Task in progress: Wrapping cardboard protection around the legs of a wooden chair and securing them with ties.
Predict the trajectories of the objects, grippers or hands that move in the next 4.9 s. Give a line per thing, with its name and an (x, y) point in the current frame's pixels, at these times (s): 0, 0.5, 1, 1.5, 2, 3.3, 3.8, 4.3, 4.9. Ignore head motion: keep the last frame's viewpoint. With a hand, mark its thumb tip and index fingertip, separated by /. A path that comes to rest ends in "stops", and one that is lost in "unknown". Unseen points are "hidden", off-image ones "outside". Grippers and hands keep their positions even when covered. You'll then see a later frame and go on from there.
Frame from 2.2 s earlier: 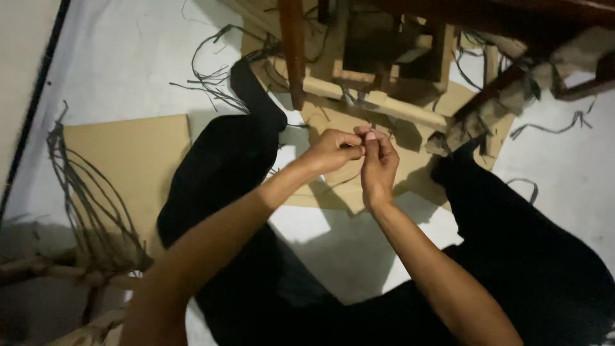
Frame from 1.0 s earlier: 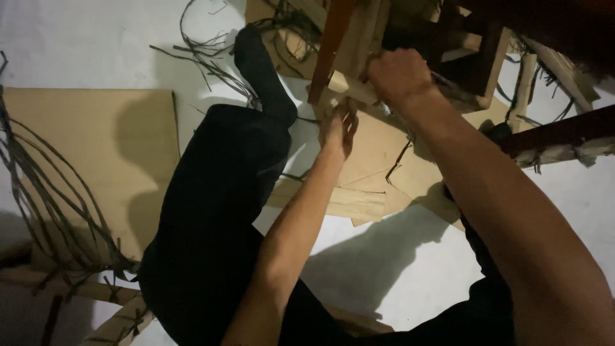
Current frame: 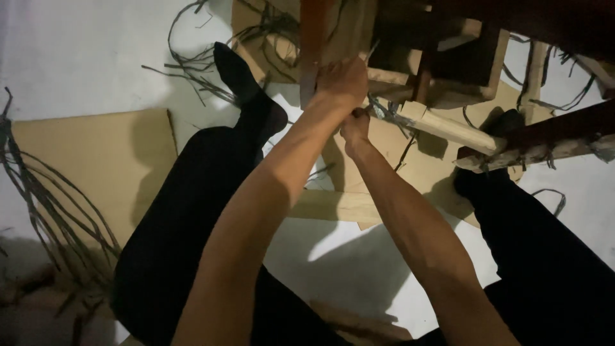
short dark tie strip: (366, 85) (359, 80) (333, 102) (340, 98) (339, 103) (339, 92) stops
left hand: (358, 75)/(359, 73) (359, 68)/(362, 73) (335, 99)/(341, 97) (332, 129)/(337, 127) (334, 113)/(337, 101) (331, 99)/(330, 96) (334, 120)/(333, 119) (331, 120)/(330, 124) (338, 91)/(334, 90)
right hand: (339, 105)/(338, 107) (341, 142)/(339, 143) (339, 108)/(337, 96) (351, 65)/(354, 69) (346, 103)/(346, 90) (369, 83)/(357, 67) (342, 86)/(349, 79) (353, 78)/(352, 78) (344, 99)/(342, 85)

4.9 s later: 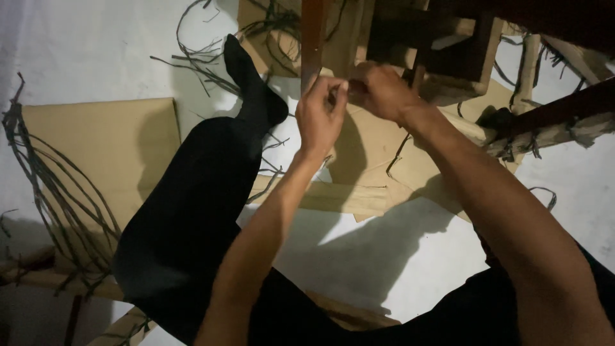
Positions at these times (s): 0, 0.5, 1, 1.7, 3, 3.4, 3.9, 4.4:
short dark tie strip: hidden hidden hidden hidden (314, 122) (298, 131) (449, 203) (395, 78)
left hand: (345, 84)/(341, 83) (337, 85)/(344, 73) (349, 86)/(351, 65) (345, 82)/(345, 71) (310, 144)/(313, 139) (314, 150)/(311, 140) (422, 206)/(438, 192) (319, 107)/(319, 98)
right hand: (349, 94)/(347, 81) (353, 85)/(351, 79) (354, 87)/(351, 78) (366, 82)/(364, 75) (511, 279)/(505, 252) (460, 267)/(453, 242) (426, 230)/(435, 198) (404, 69)/(402, 64)

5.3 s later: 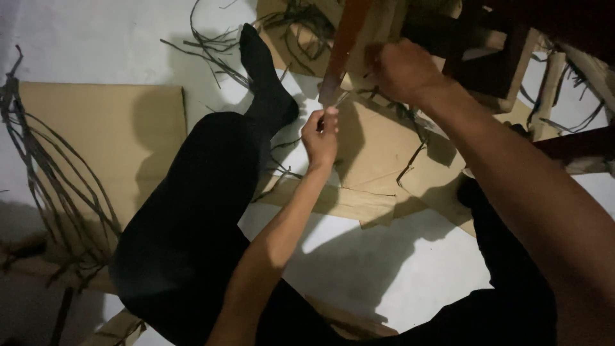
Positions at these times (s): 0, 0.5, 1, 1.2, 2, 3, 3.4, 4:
short dark tie strip: (348, 93) (346, 103) (347, 102) (344, 96) (341, 93) (344, 88) (354, 85) (357, 74)
left hand: (333, 110)/(335, 117) (341, 113)/(337, 112) (344, 120)/(340, 121) (338, 105)/(335, 105) (334, 90)/(334, 98) (320, 98)/(327, 95) (325, 98)/(328, 101) (356, 60)/(353, 61)
right hand: (382, 68)/(373, 60) (360, 106)/(354, 102) (363, 82)/(367, 79) (355, 98)/(351, 90) (362, 96)/(348, 84) (356, 71)/(360, 70) (375, 82)/(373, 63) (356, 84)/(350, 72)

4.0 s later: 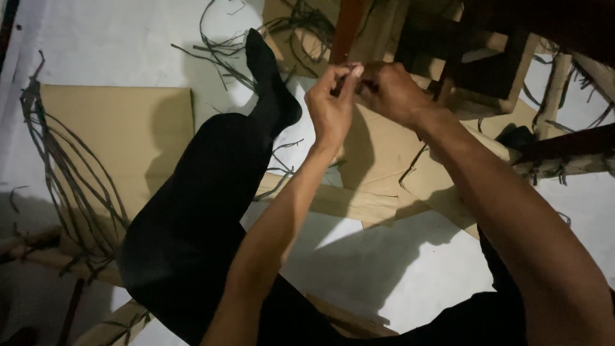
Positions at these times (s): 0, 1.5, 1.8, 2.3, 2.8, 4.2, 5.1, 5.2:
short dark tie strip: (359, 82) (357, 84) (354, 81) (356, 77) (362, 82) (361, 65) (376, 56) (379, 55)
left hand: (358, 69)/(354, 69) (354, 75)/(353, 92) (351, 78)/(348, 89) (337, 86)/(337, 91) (345, 88)/(357, 71) (355, 60)/(350, 64) (355, 58)/(369, 50) (355, 60)/(369, 48)
right hand: (359, 92)/(353, 80) (366, 84)/(372, 76) (369, 88)/(367, 77) (393, 80)/(393, 72) (463, 253)/(451, 224) (460, 294)/(455, 264) (394, 65)/(398, 64) (399, 63)/(390, 51)

